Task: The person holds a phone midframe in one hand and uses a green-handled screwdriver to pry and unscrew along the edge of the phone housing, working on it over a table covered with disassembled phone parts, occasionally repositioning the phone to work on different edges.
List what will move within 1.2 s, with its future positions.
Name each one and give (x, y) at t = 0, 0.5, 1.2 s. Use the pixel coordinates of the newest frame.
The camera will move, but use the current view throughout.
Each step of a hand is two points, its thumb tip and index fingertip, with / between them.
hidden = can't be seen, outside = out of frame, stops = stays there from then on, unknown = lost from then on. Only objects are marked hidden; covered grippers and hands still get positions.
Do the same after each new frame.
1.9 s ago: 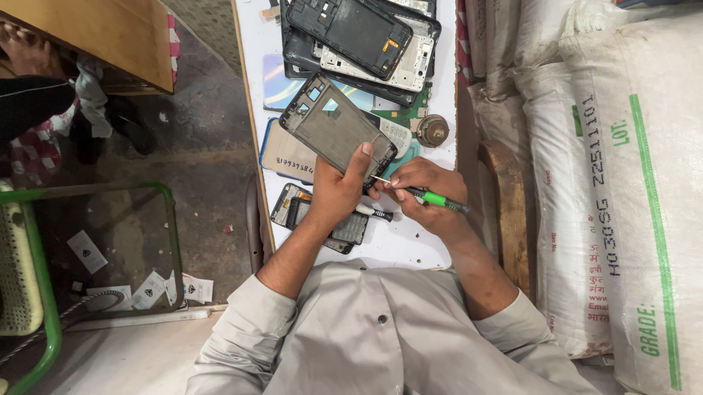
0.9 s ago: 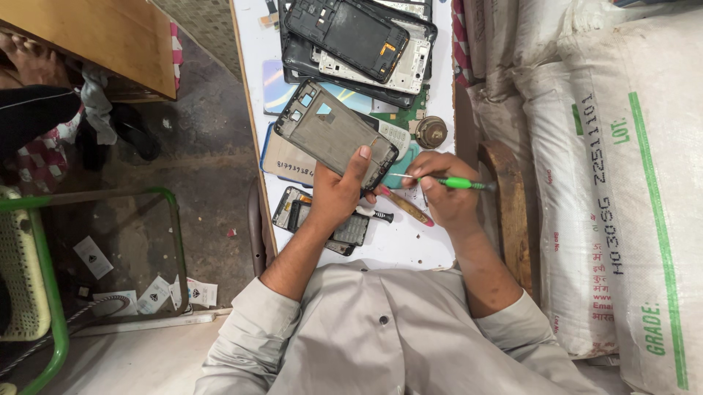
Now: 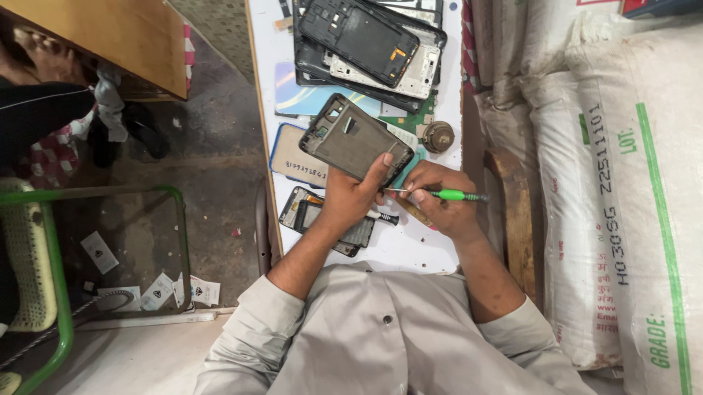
grey phone midframe with black edges: (356, 142) (358, 139) (364, 110)
green-handled screwdriver: (437, 194) (462, 181) hidden
left hand: (388, 158)/(389, 159) (389, 154)/(390, 157) (385, 123)/(392, 129)
right hand: (414, 192)/(413, 189) (446, 178)/(439, 179) (537, 69)/(499, 62)

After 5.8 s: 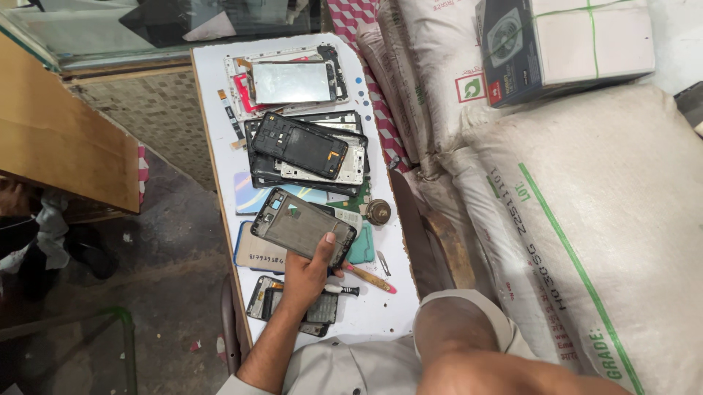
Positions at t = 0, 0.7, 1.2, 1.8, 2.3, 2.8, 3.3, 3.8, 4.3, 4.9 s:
grey phone midframe with black edges: (303, 227) (303, 227) (314, 229) (321, 231) (284, 245) (287, 237) (294, 225) stops
green-handled screwdriver: hidden (425, 284) (434, 261) (466, 227) (431, 223) (402, 221) (405, 216) (448, 242) (376, 263) (375, 258)
left hand: (331, 235)/(341, 242) (331, 232)/(338, 238) (337, 238)/(341, 235) (344, 242)/(349, 241) (319, 252)/(323, 254) (315, 243)/(319, 245) (321, 229)/(331, 235) stops
right hand: outside (401, 263)/(394, 257) (409, 240)/(404, 233) (445, 204)/(441, 201) (414, 200)/(409, 194) (392, 214)/(392, 206) (395, 211)/(392, 201) (448, 228)/(416, 214) (357, 261)/(357, 251) (355, 251)/(355, 238)

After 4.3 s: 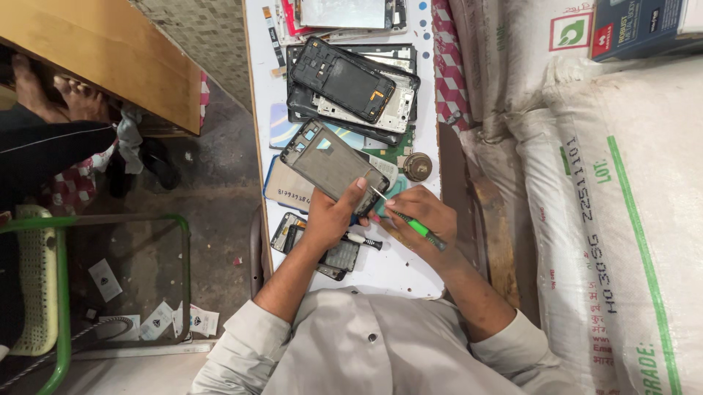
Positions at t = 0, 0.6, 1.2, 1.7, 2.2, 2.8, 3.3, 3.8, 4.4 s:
grey phone midframe with black edges: (334, 168) (337, 168) (344, 157) (347, 154) stops
green-handled screwdriver: (410, 221) (410, 215) (408, 206) (414, 202) (416, 199) (419, 201) stops
left hand: (362, 180)/(367, 183) (361, 180)/(368, 183) (366, 167)/(373, 170) stops
right hand: (390, 215)/(391, 204) (389, 203)/(391, 190) (389, 188)/(390, 175) (392, 190)/(392, 170) (395, 191)/(392, 174) (398, 192)/(392, 178) stops

